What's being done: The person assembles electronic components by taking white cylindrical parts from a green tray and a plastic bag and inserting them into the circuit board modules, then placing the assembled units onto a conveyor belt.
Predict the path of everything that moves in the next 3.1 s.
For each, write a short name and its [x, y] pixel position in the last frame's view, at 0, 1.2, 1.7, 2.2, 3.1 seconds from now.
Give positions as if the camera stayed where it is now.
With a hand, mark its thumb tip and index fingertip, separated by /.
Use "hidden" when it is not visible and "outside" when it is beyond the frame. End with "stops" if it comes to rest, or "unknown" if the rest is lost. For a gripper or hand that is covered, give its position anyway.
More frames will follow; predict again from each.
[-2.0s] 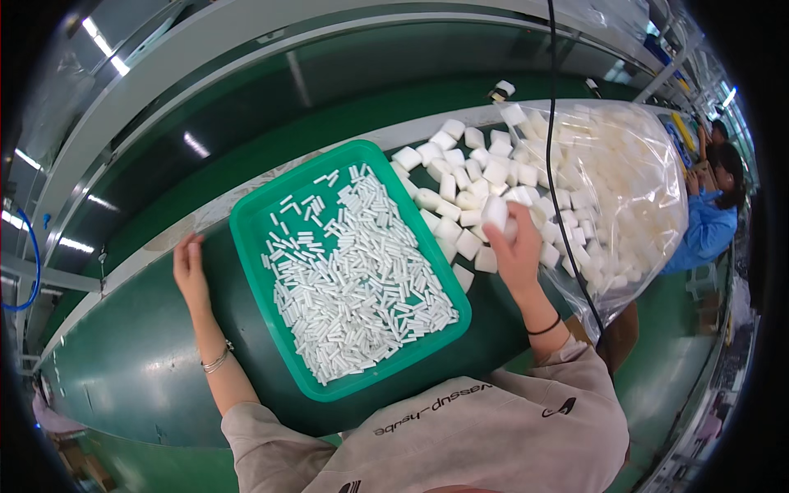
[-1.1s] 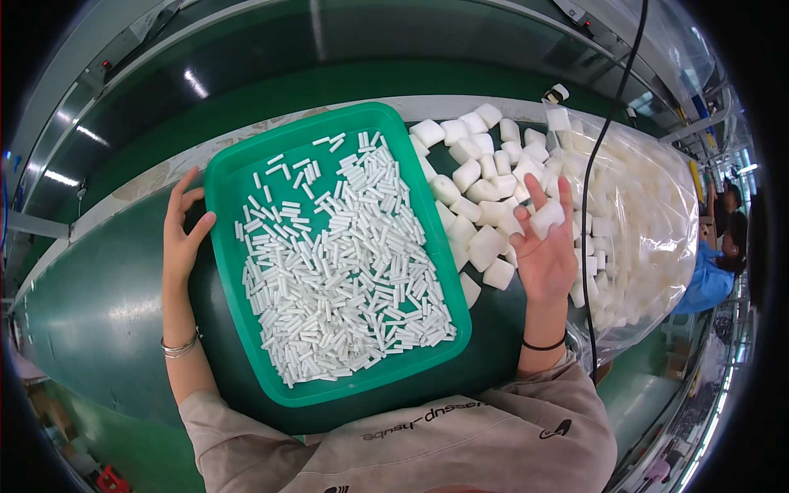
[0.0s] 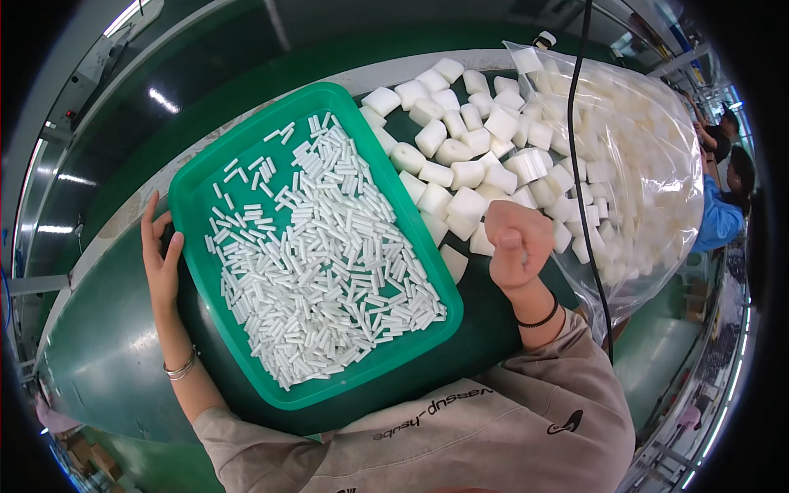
white foam cylinder: hidden [514, 229] [513, 194] [501, 216] hidden
circuit board module: hidden hidden hidden [106, 198] [229, 236]
right hand: [491, 230]/[495, 238] [465, 208]/[499, 219] [489, 190]/[496, 174] [472, 227]/[485, 187] [355, 301]/[348, 283]

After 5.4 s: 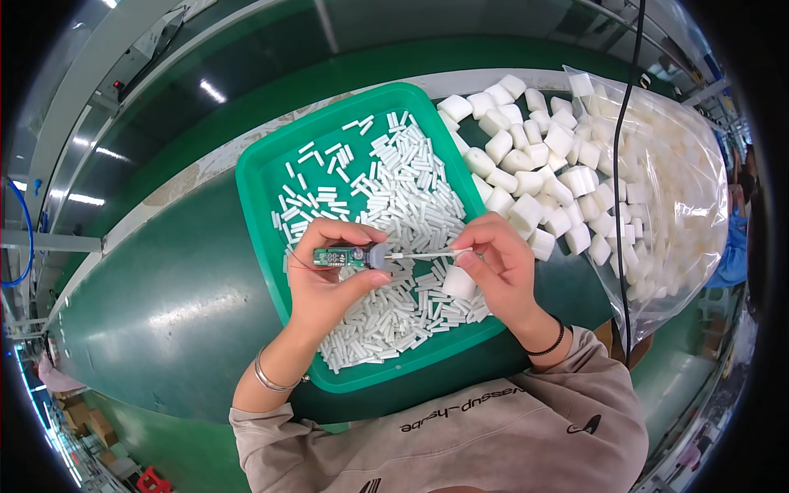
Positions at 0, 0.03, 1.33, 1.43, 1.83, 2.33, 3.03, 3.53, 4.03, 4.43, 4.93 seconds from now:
white foam cylinder: [460, 282] [460, 282] [460, 282] [459, 281] [453, 294] [442, 271] [441, 301] [434, 285] [240, 92] [220, 74] [220, 74]
circuit board module: [349, 256] [349, 257] [353, 252] [353, 251] [372, 267] [374, 276] [388, 299] [382, 290] [227, 107] [208, 94] [208, 94]
small white tube: [461, 251] [460, 251] [400, 243] [399, 241] [415, 256] [422, 271] hidden hidden hidden hidden hidden
left hand: [391, 278]/[364, 241] [391, 277]/[364, 241] [389, 263]/[371, 231] [388, 262]/[368, 230] [400, 279]/[379, 242] [408, 300]/[387, 259] [423, 322]/[410, 286] [415, 300]/[403, 273] [222, 112]/[211, 114] [244, 140]/[242, 127] [248, 142]/[252, 134]
right hand: [461, 257]/[458, 245] [462, 258]/[459, 246] [469, 278]/[478, 245] [470, 289]/[482, 261] [461, 309]/[459, 282] [442, 287]/[442, 250] [436, 329]/[467, 308] [426, 311]/[455, 280] [412, 324]/[397, 297] [415, 326]/[413, 315] [427, 312]/[427, 306]

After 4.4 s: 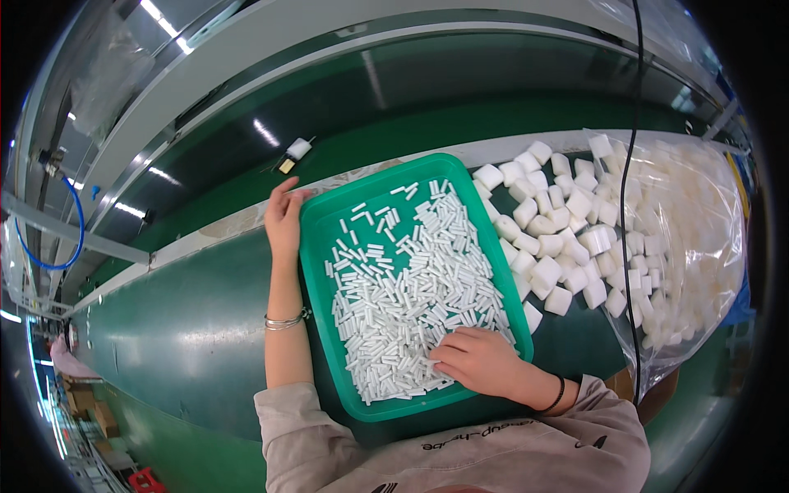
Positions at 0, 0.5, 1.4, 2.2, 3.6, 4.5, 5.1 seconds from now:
small white tube: hidden [447, 350] [448, 358] [463, 332] [469, 318] [482, 321] [455, 309]
circuit board module: hidden hidden [153, 214] [153, 214] [153, 214] [179, 189] [241, 199]
left hand: [299, 192]/[298, 179] [303, 194]/[306, 187] [302, 191]/[307, 186] [302, 192]/[306, 185] [302, 191]/[308, 185] [187, 195]/[185, 185] [249, 210]/[250, 189]
right hand: [442, 369]/[441, 358] [453, 356]/[454, 351] [454, 366]/[458, 361] [464, 341]/[471, 334] [474, 327]/[469, 330] [485, 328]/[490, 330] [462, 318]/[462, 302]

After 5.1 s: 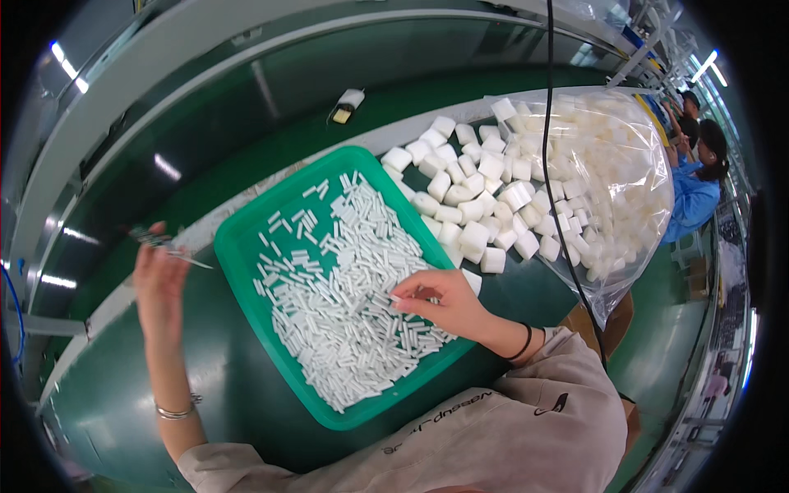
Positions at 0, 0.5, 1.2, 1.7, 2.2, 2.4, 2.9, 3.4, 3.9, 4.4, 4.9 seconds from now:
small white tube: [394, 297] [416, 296] [422, 292] [406, 313] [386, 288] [396, 294] [414, 313] hidden hidden hidden hidden
circuit board module: [153, 239] [361, 297] [384, 317] [385, 317] [368, 305] [359, 311] [375, 323] [384, 332] [380, 326] [391, 335] [404, 322]
white foam cylinder: [473, 237] [473, 237] [473, 237] [473, 237] [468, 241] [454, 254] [425, 312] [430, 331] [424, 312] [430, 325] [452, 314]
left hand: [163, 250]/[159, 227] [375, 302]/[341, 262] [407, 319]/[399, 289] [394, 325]/[385, 292] [368, 303]/[358, 284] [380, 313]/[364, 288] [399, 336]/[393, 309] [406, 349]/[403, 321] [401, 335]/[398, 310] [403, 339]/[406, 317] [397, 324]/[393, 286]
right hand: [404, 303]/[399, 288] [422, 300]/[415, 290] [433, 292]/[431, 280] [417, 318]/[420, 308] [461, 248]/[478, 220] [450, 267]/[457, 240] [430, 323]/[432, 296] [423, 352]/[427, 329] [423, 338]/[429, 287] [425, 331]/[424, 315] [430, 331]/[432, 303]

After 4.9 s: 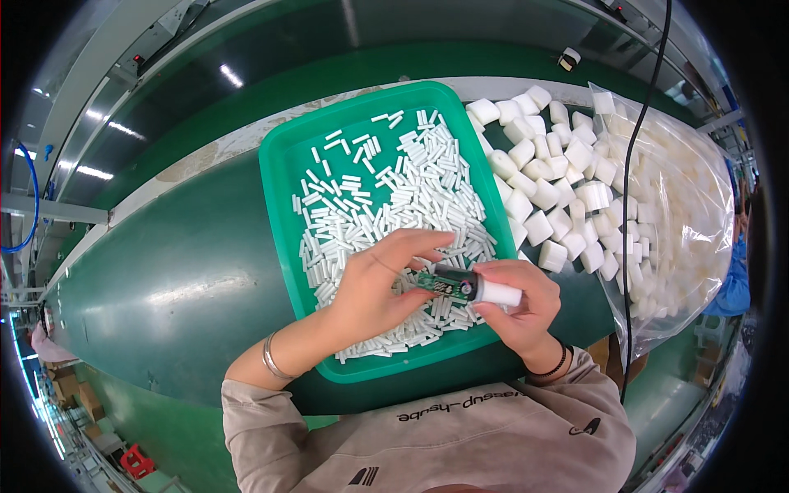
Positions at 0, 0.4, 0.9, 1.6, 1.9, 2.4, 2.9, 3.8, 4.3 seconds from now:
circuit board module: [449, 285] [443, 290] [195, 143] [214, 105] stops
white foam cylinder: [499, 293] [489, 299] [212, 124] [228, 88] stops
left hand: [438, 284]/[449, 241] [407, 282]/[432, 271] [191, 159]/[194, 161] [218, 154]/[200, 145] [218, 155]/[201, 145] [218, 156]/[208, 146] [213, 157]/[208, 147] stops
right hand: [470, 305]/[483, 275] [463, 313]/[470, 274] [457, 300]/[468, 241] [449, 324]/[435, 301] [448, 318]/[444, 310] [445, 322]/[438, 303] [443, 322]/[431, 271] [443, 321]/[445, 307] [435, 340]/[423, 284]

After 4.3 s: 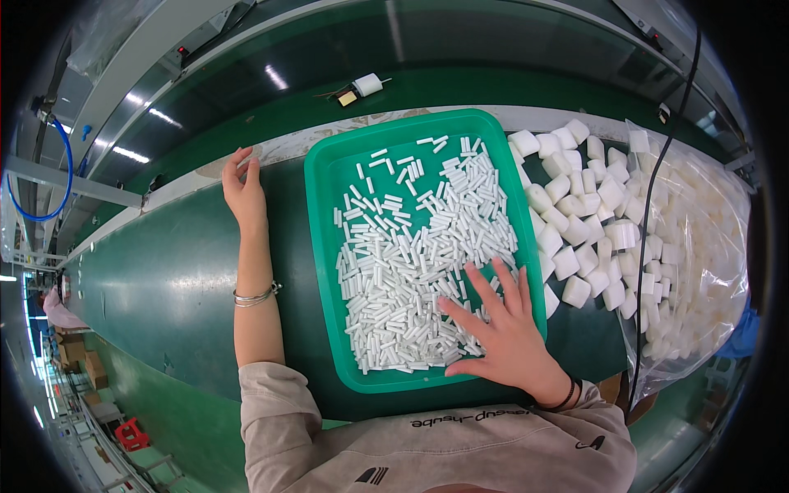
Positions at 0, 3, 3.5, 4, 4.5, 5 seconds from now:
circuit board module: [157, 182] [157, 182] [157, 182] [219, 145] [222, 124] [402, 223]
small white tube: hidden hidden hidden hidden [441, 295] [475, 270]
right hand: [456, 361]/[452, 307] [432, 319]/[432, 294] [437, 322]/[430, 297] [440, 311]/[433, 290] [448, 303]/[442, 288] [475, 281]/[476, 262]

